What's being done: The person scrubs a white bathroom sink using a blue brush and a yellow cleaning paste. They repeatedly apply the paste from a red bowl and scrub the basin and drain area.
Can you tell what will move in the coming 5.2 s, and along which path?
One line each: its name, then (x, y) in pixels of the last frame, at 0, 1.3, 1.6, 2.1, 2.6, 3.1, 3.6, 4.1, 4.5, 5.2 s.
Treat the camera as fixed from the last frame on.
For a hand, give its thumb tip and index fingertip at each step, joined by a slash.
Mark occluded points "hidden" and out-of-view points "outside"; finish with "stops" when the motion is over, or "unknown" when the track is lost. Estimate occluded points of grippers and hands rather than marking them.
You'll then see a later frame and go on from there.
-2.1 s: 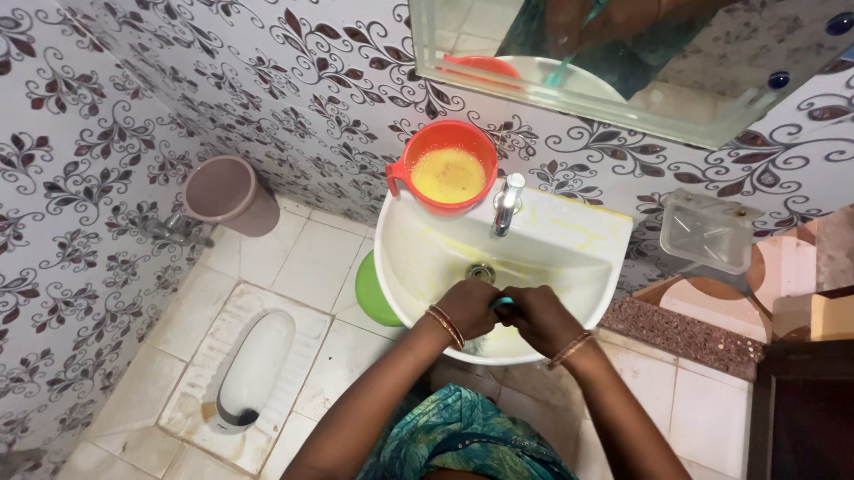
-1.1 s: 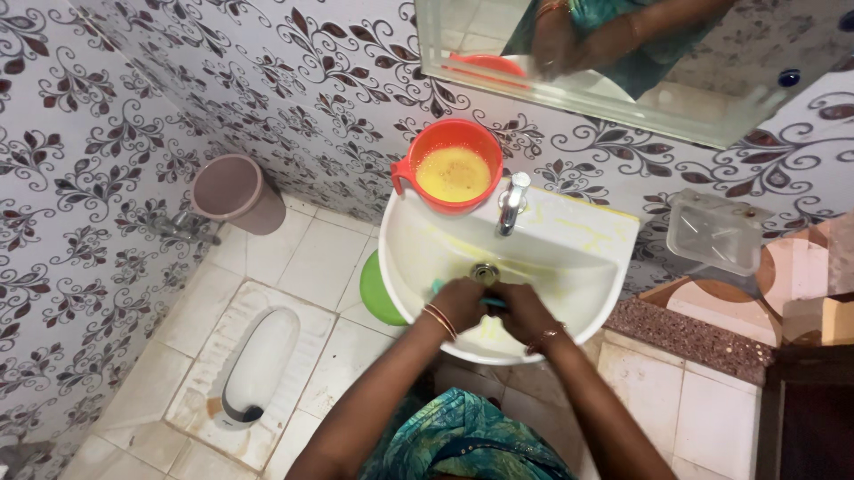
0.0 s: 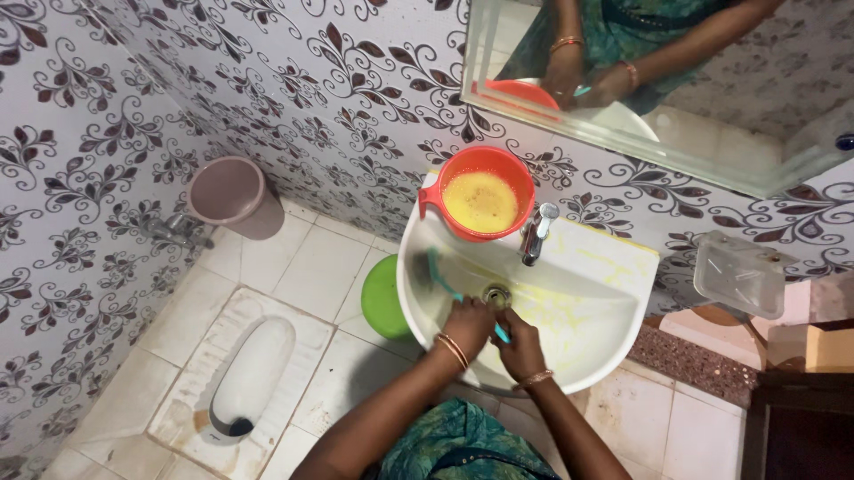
turquoise scrub brush: (456, 296) (453, 289) (475, 344) (457, 293) (482, 308) (469, 285) (471, 291) (530, 317) (497, 320) (482, 341)
left hand: (489, 324)/(484, 314) (490, 327)/(484, 311) (515, 369)/(511, 362) (482, 319)/(483, 315) (497, 336)/(500, 332) (489, 311)/(488, 311) (482, 316)/(483, 310) (535, 340)/(531, 335) (502, 346)/(497, 339) (504, 370)/(502, 362)
right hand: (491, 332)/(494, 316) (487, 340)/(489, 323) (529, 381)/(524, 366) (487, 330)/(490, 316) (493, 339)/(504, 333) (503, 317)/(493, 302) (501, 329)/(488, 312) (528, 354)/(528, 353) (505, 358)/(505, 360) (524, 374)/(515, 369)

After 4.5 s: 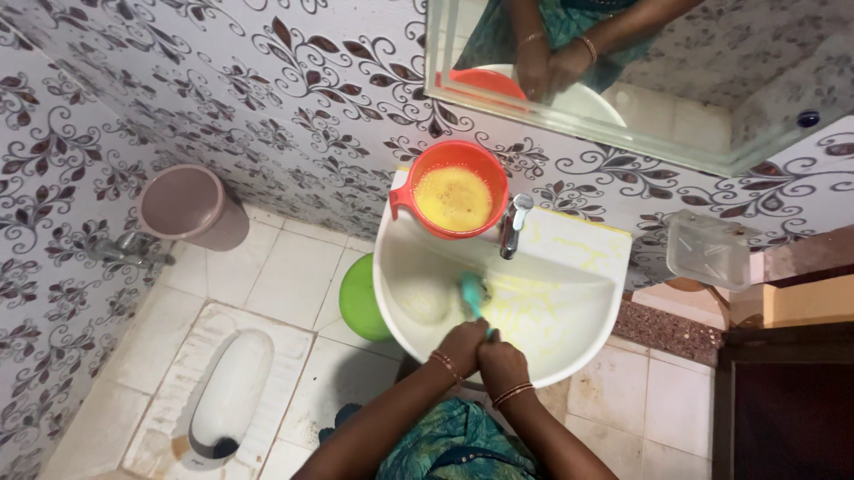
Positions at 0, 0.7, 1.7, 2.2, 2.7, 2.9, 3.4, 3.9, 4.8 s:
turquoise scrub brush: (479, 315) (466, 338) (566, 314) (552, 328) (522, 331) (550, 331) (472, 334) (496, 353) (505, 337)
left hand: (487, 340)/(481, 333) (491, 365)/(488, 357) (546, 327)/(563, 311) (555, 326)/(554, 319) (524, 338)/(511, 330) (555, 337)/(546, 328) (502, 343)/(496, 337) (525, 363)/(527, 354) (531, 348)/(531, 340)
right hand: (490, 352)/(490, 353) (511, 367)/(502, 364) (559, 332)/(547, 323) (553, 327)/(550, 315) (540, 332)/(529, 323) (561, 329)/(551, 320) (516, 351)/(513, 339) (537, 367)/(529, 354) (553, 352)/(545, 342)

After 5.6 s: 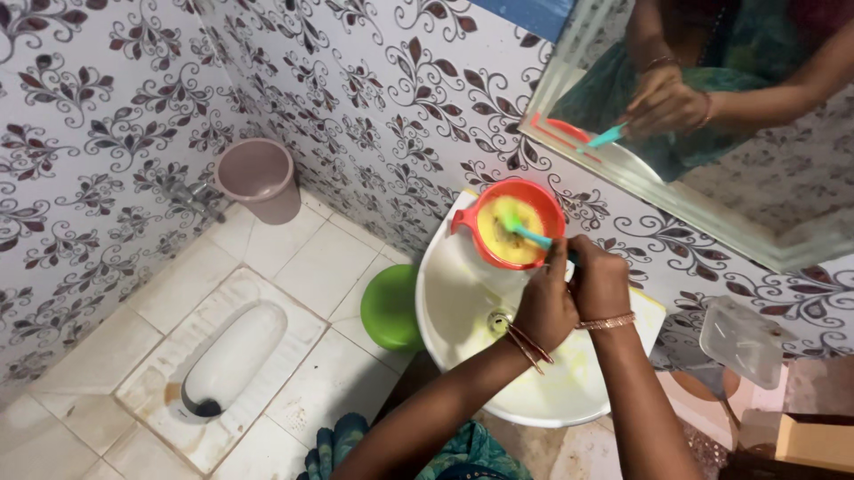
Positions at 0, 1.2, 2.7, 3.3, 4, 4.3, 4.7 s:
turquoise scrub brush: (540, 240) (547, 240) (550, 212) (568, 231) (610, 253) (583, 282) (546, 283)
red plastic bowl with handle: (518, 223) (518, 223) (507, 203) (514, 201) (506, 208) (507, 204) (513, 202)
left hand: (562, 285)/(558, 237) (552, 299)/(566, 259) (453, 179)/(467, 165) (465, 196)/(478, 172) (455, 195)/(464, 181) (449, 199)/(460, 174) (453, 212)/(427, 166)
right hand: (566, 257)/(568, 248) (583, 263)/(567, 249) (567, 234)/(565, 218) (590, 266)/(593, 250) (638, 297)/(646, 284) (596, 315)/(600, 302) (544, 308)/(544, 297)

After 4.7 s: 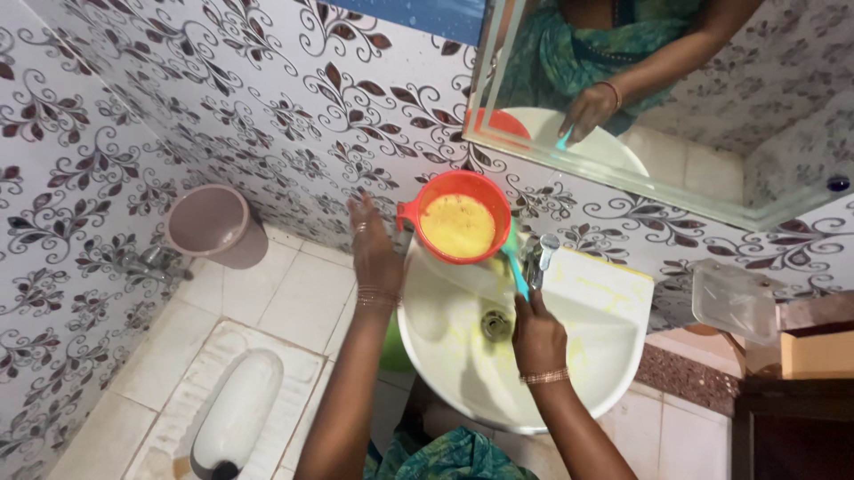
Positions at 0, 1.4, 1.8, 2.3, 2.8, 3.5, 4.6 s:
turquoise scrub brush: (520, 283) (519, 299) (516, 292) (544, 327) (491, 298) (519, 308) (540, 341)
left hand: (406, 235)/(365, 197) (501, 365)/(516, 320) (507, 370)/(515, 315) (563, 400)/(573, 364) (534, 365)/(527, 317) (555, 383)/(558, 337) (563, 393)/(570, 376)
right hand: (524, 310)/(521, 298) (519, 357)/(515, 324) (525, 342)/(522, 318) (566, 377)/(560, 357) (533, 345)/(517, 326) (559, 360)/(543, 336) (559, 374)/(556, 361)

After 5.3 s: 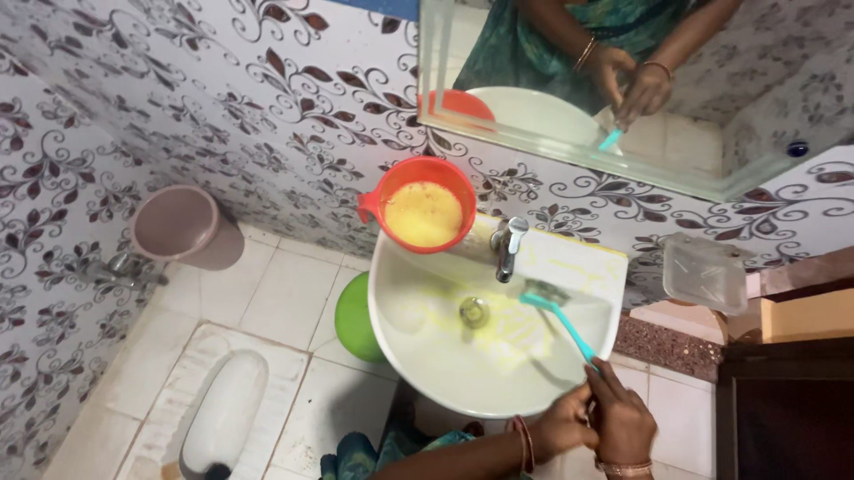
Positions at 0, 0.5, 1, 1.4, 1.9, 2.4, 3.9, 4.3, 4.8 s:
turquoise scrub brush: (571, 331) (556, 312) (616, 328) (611, 312) (616, 328) (588, 357) (529, 382) (486, 375) (479, 380)
left hand: (597, 441)/(607, 377) (596, 406)/(602, 354) (626, 395)/(643, 367) (593, 345)/(627, 325) (634, 330)/(628, 316) (598, 367)/(577, 354) (544, 390)/(534, 372) (526, 385)/(522, 372) (492, 374)/(486, 355)
right hand: (596, 401)/(587, 366) (586, 365)/(576, 337) (627, 366)/(627, 353) (619, 330)/(633, 324) (616, 340)/(617, 320) (604, 362)/(591, 352) (554, 395)/(541, 374) (535, 388)/(523, 371) (498, 372)/(496, 366)

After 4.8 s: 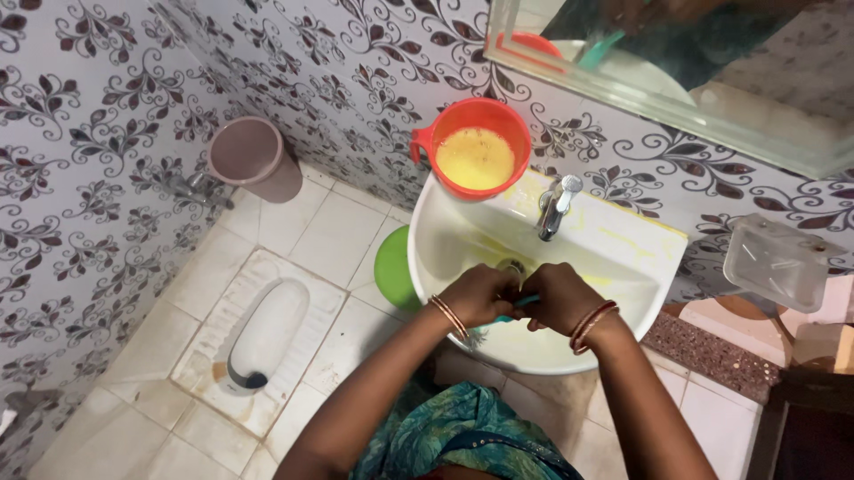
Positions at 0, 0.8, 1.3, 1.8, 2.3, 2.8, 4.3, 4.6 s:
turquoise scrub brush: (499, 317) (472, 280) (468, 300) (452, 267) (453, 226) (456, 255) (478, 293) (559, 312)
left hand: (514, 315)/(510, 297) (503, 304)/(492, 289) (507, 335)/(497, 319) (474, 291)/(476, 286) (469, 254)/(470, 244) (476, 284)/(474, 274) (495, 334)/(500, 319) (562, 340)/(564, 328)
right hand: (520, 312)/(519, 307) (497, 303)/(498, 289) (515, 336)/(511, 319) (495, 313)/(490, 291) (487, 269)/(479, 247) (484, 296)/(481, 273) (496, 338)/(497, 323) (557, 353)/(565, 336)

